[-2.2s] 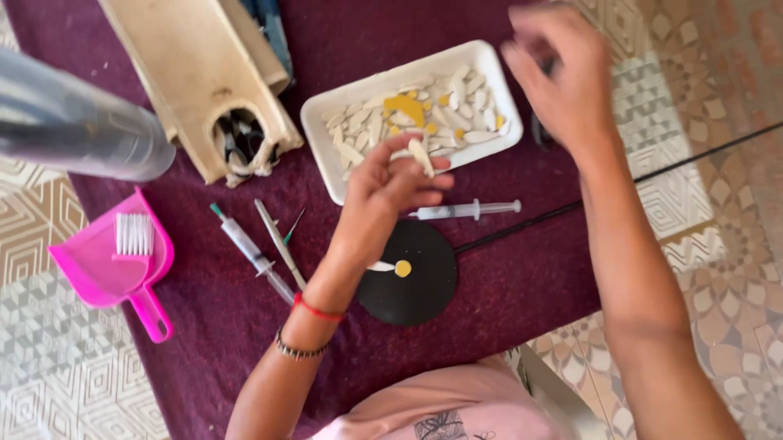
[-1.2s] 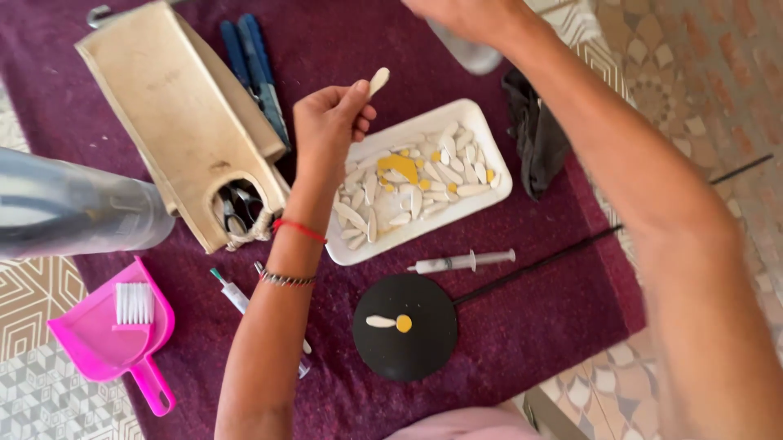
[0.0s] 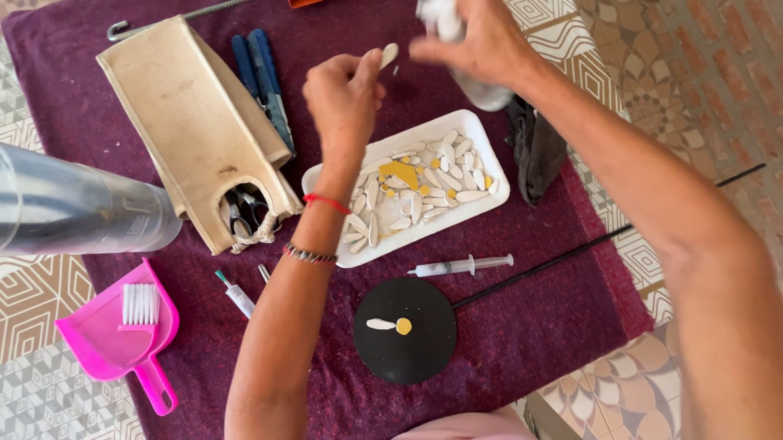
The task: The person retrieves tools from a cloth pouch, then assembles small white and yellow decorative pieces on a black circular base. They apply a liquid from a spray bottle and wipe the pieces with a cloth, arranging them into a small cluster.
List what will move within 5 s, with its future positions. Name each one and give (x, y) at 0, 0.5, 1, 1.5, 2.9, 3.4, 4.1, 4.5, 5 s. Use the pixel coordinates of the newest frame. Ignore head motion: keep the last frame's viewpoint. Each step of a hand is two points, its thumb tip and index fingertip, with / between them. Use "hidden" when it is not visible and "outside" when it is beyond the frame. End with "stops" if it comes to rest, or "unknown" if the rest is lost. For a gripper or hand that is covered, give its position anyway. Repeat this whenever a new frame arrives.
white petal-shaped piece: (388, 55) (381, 125) (405, 173) hidden (495, 209) (485, 216) (486, 215) (478, 206) (486, 207)
clear spray bottle: (472, 67) (445, 50) stops
dark gray cloth: (535, 149) (535, 149) (566, 112) (484, 189) (490, 197) (485, 190) (516, 199) (507, 215) (501, 199)
left hand: (377, 51)/(383, 73) (370, 135)/(372, 141) (395, 189)/(400, 184) (486, 195)/(484, 189) (493, 226)/(489, 219) (484, 227)/(483, 216) (468, 218)/(472, 206) (477, 220)/(481, 205) (479, 225)/(485, 203)
right hand: (410, 51)/(433, 40) (480, 75)/(500, 30) (618, 137)/(614, 145) (506, 199)/(494, 181) (515, 196)/(508, 183) (494, 215)/(498, 207) (559, 201)/(559, 191) (510, 219)/(515, 210) (507, 219)/(504, 213)

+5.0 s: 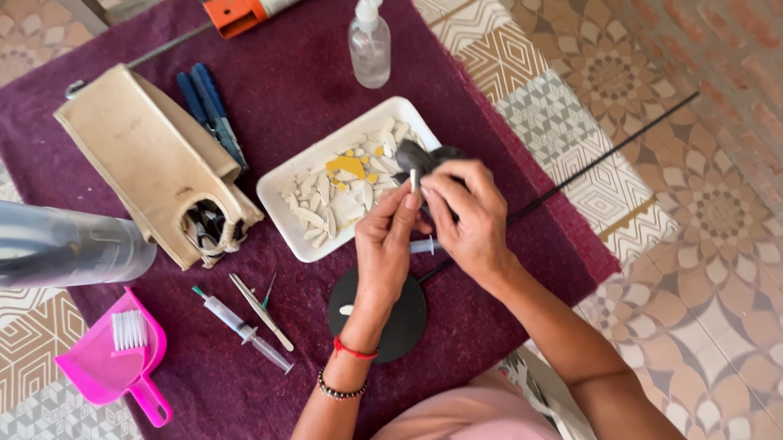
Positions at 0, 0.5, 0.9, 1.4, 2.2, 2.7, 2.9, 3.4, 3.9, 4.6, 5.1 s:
white petal-shaped piece: (415, 181) (427, 199) hidden hidden (398, 218) (358, 271) (342, 307) (338, 330) (342, 325) stops
dark gray cloth: (428, 171) (426, 168) (412, 188) (414, 188) (456, 160) (465, 177) stops
left hand: (411, 198)/(415, 178) (421, 210)/(426, 192) (399, 207)/(408, 193) (408, 208)/(421, 207) (378, 213)/(406, 217) (344, 292)/(278, 242) (343, 322)/(313, 300) (332, 335)/(323, 328) (335, 332)/(329, 325) (338, 329)/(329, 319) (347, 329)/(328, 310)
right hand: (427, 185)/(422, 180) (440, 155)/(435, 152) (421, 212)/(429, 208) (417, 202)/(411, 182) (442, 168)/(438, 149) (368, 267)/(364, 260) (357, 298)/(351, 292) (370, 320)/(356, 291) stops

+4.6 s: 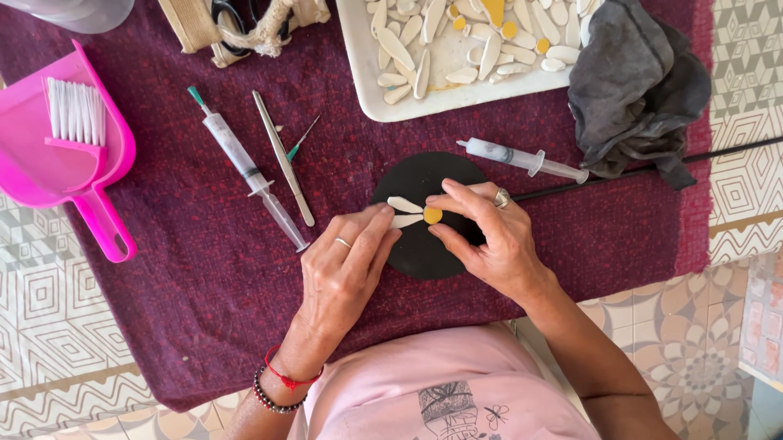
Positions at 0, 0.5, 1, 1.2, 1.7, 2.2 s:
left hand: (397, 226)/(394, 211) (403, 228)/(392, 197) (413, 227)/(420, 180) (414, 222)/(417, 177) (417, 223)/(416, 177) (403, 226)/(389, 185)

